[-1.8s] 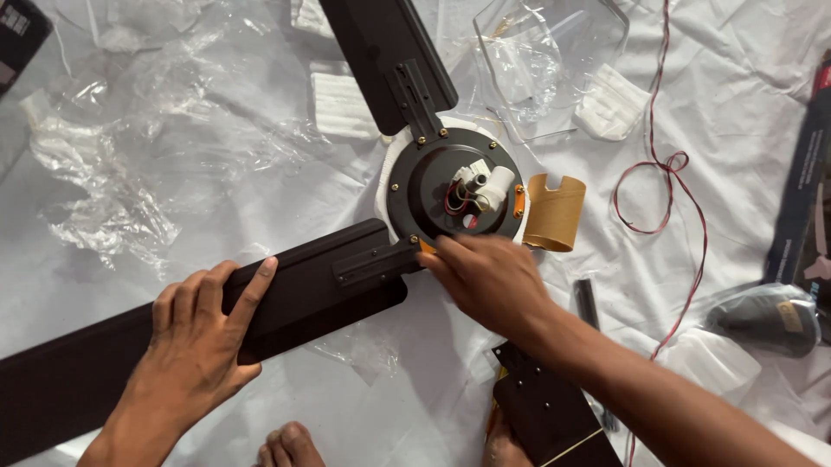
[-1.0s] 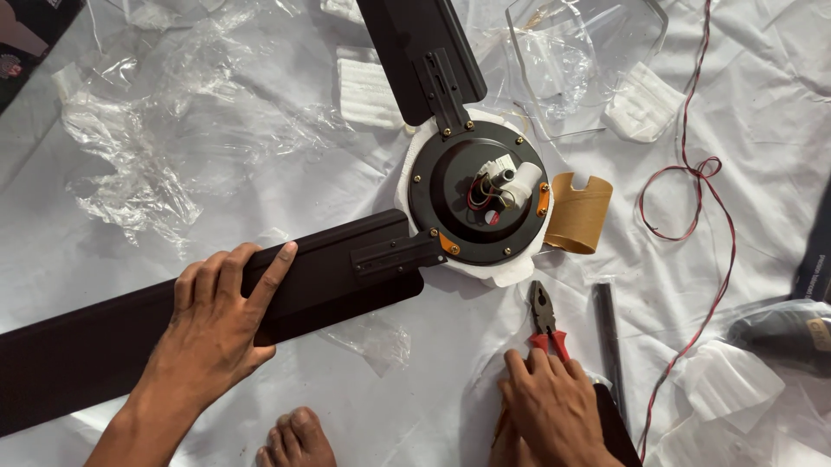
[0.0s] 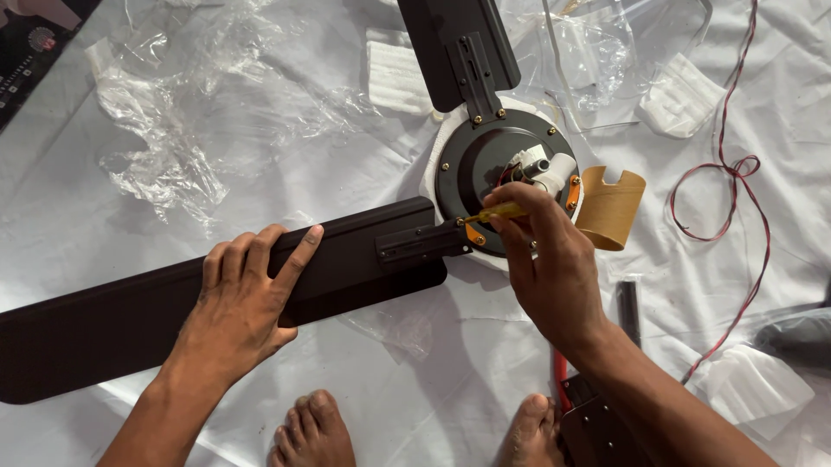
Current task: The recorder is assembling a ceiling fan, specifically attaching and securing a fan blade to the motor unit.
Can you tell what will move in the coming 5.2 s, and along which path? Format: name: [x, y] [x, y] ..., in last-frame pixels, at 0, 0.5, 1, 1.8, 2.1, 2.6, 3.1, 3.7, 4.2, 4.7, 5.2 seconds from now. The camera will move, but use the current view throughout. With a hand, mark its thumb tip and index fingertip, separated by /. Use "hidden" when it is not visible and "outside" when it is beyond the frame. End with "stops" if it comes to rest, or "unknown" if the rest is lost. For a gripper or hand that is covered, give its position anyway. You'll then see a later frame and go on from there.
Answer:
black fan blade: [218, 301] [217, 302] [220, 300] [231, 295] [238, 286] [243, 281] [246, 279] [248, 270] stops
yellow screwdriver: [497, 213] [471, 217] [480, 216] [529, 205] [533, 223] [493, 233] [491, 220] [493, 217] [488, 211] [487, 212] [492, 217]
left hand: [291, 332]/[321, 232] [292, 331]/[321, 231] [294, 330]/[323, 230] [300, 326]/[321, 230] [383, 296]/[376, 233] [478, 240]/[472, 228] [477, 244]/[473, 229] [471, 241]/[470, 223] stops
right hand: [496, 222]/[501, 196] [472, 223]/[465, 194] [462, 228]/[473, 208] [500, 209]/[536, 193] [515, 223]/[543, 204] [492, 235]/[493, 220] [498, 231]/[486, 190] [490, 235]/[481, 196] [493, 225]/[480, 188] [486, 234]/[467, 199] [483, 248]/[474, 194]

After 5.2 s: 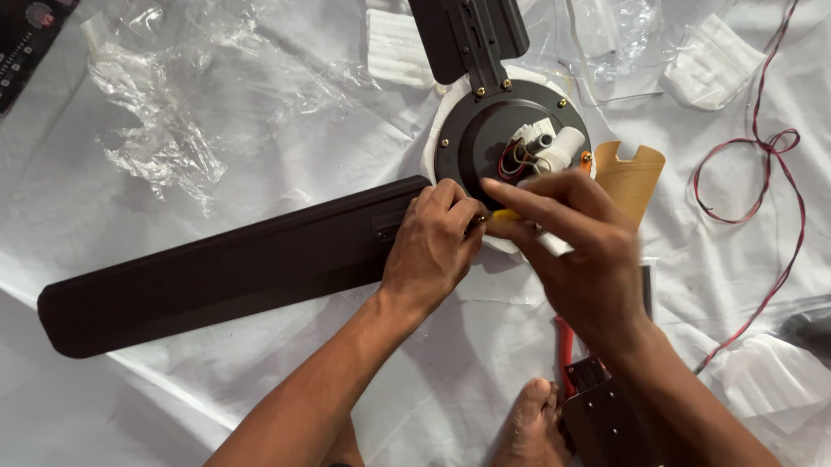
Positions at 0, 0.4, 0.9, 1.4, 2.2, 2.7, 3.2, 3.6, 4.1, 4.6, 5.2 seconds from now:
black fan blade: [244, 269] [244, 269] [243, 270] [241, 271] [241, 271] [241, 272] [237, 274] [248, 270] [259, 277] [276, 329] [295, 336]
yellow screwdriver: [503, 215] [497, 215] [491, 221] [492, 218] [495, 218] [511, 276] [523, 321] [531, 349] stops
small brass screw: [482, 219] [479, 221] [479, 221] hidden hidden hidden [478, 221] [471, 320] [510, 297] [549, 274] hidden
left hand: [481, 227]/[480, 215] [482, 228]/[476, 217] [483, 229]/[478, 215] [481, 228]/[477, 216] [482, 230]/[479, 219] [481, 229]/[475, 220] [483, 235]/[477, 219] [473, 332]/[460, 322] [389, 320]/[384, 227] [355, 341]/[332, 240] [369, 348]/[333, 250]
right hand: [495, 244]/[484, 185] [490, 246]/[484, 183] [499, 228]/[484, 200] [499, 242]/[491, 196] [508, 228]/[495, 200] [499, 240]/[492, 205] [537, 273]/[519, 256] [477, 321]/[466, 314] [499, 316]/[489, 316] [548, 282]/[541, 271] [520, 256]/[509, 212]

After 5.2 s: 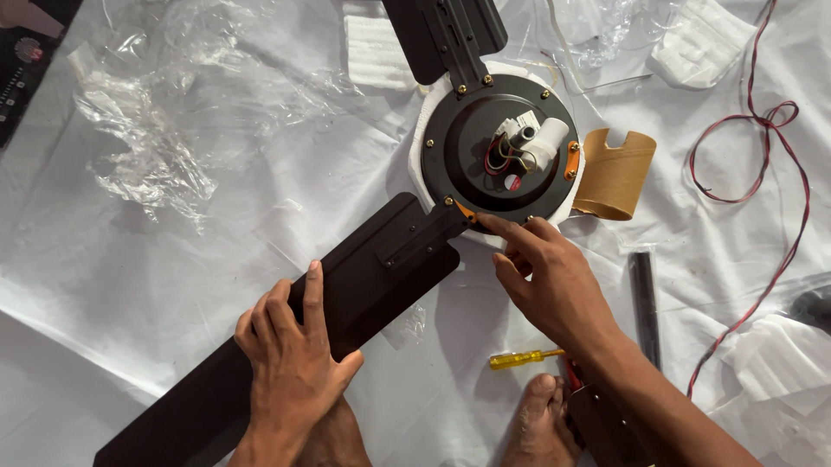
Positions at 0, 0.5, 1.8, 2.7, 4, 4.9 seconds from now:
black fan blade: [286, 350] [299, 358] [332, 354] [329, 361] stops
left hand: [361, 358]/[317, 263] [370, 363]/[318, 270] [396, 370]/[328, 282] stops
right hand: [498, 259]/[485, 216] [495, 254]/[477, 214] [468, 207]/[466, 196] [456, 207]/[466, 204] [451, 201]/[472, 200] [455, 206]/[466, 202]

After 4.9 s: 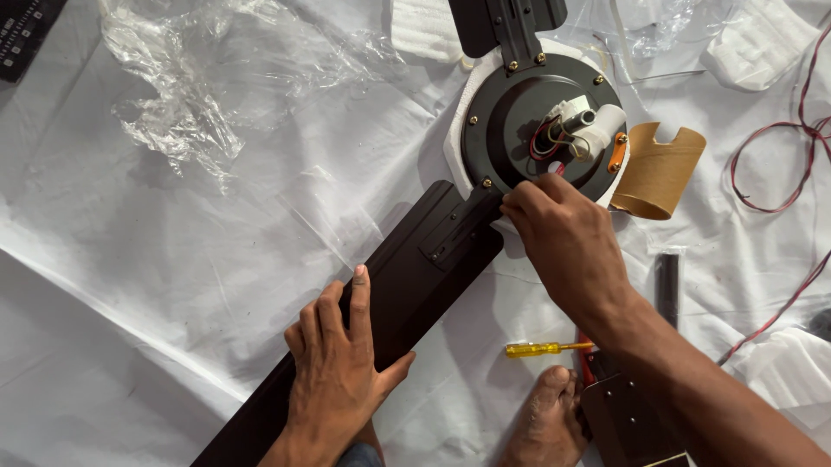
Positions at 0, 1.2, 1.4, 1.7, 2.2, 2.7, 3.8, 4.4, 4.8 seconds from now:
right hand: [503, 209]/[514, 206] [498, 212]/[514, 205] [494, 197]/[519, 222] [503, 205]/[511, 204] [495, 201]/[514, 210] [495, 207]/[515, 210] [503, 213]/[515, 204] [485, 203]/[521, 228] [496, 201]/[517, 212]

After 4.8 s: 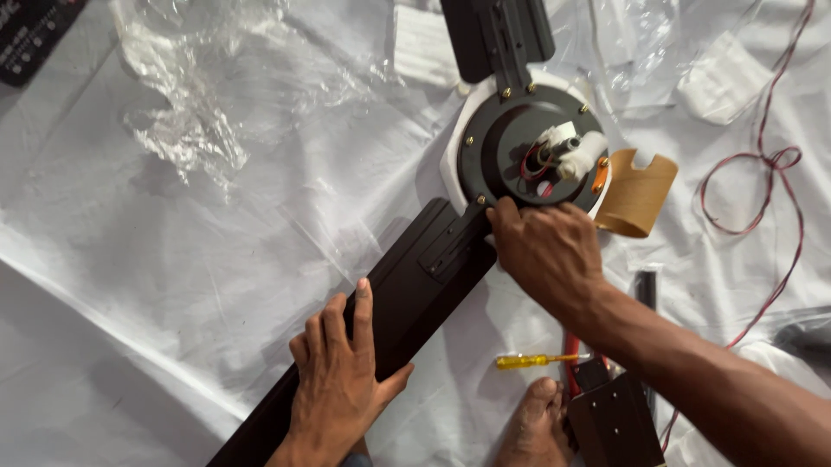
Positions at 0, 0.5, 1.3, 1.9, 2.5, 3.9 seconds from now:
black fan blade: [353, 361] [386, 344] [368, 332] [316, 311] [301, 319] [283, 334]
yellow screwdriver: [531, 361] [531, 361] [531, 361] [524, 376] [547, 240] [493, 224]
left hand: [412, 375]/[364, 278] [409, 378]/[373, 282] [390, 364]/[356, 268] [362, 347]/[350, 242] [357, 341]/[355, 237] [361, 346]/[357, 234]
right hand: [495, 219]/[515, 230] [503, 224]/[528, 237] [515, 242]/[522, 234] [525, 343]/[535, 324] [551, 256]/[555, 210] [484, 232]/[478, 184]

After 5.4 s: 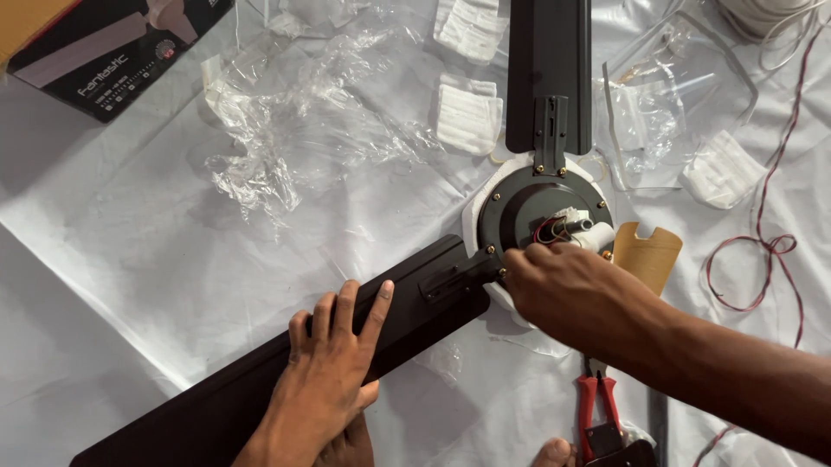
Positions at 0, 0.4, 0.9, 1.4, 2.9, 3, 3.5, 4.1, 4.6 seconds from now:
black fan blade: [292, 372] [293, 376] [297, 366] [300, 360] [309, 353] [306, 355] [298, 357] [299, 358] [305, 351]
left hand: [376, 391]/[390, 284] [375, 387]/[388, 287] [368, 372]/[390, 284] [370, 370]/[393, 282] [368, 366]/[396, 280] [371, 364]/[398, 279] [431, 338]/[452, 245] stops
right hand: [542, 294]/[538, 280] [523, 276]/[530, 274] [533, 273]/[527, 269] [547, 282]/[524, 267] [552, 270]/[518, 254] [538, 261]/[512, 243] [515, 264]/[507, 246] [512, 258]/[514, 255] [508, 253]/[506, 255]

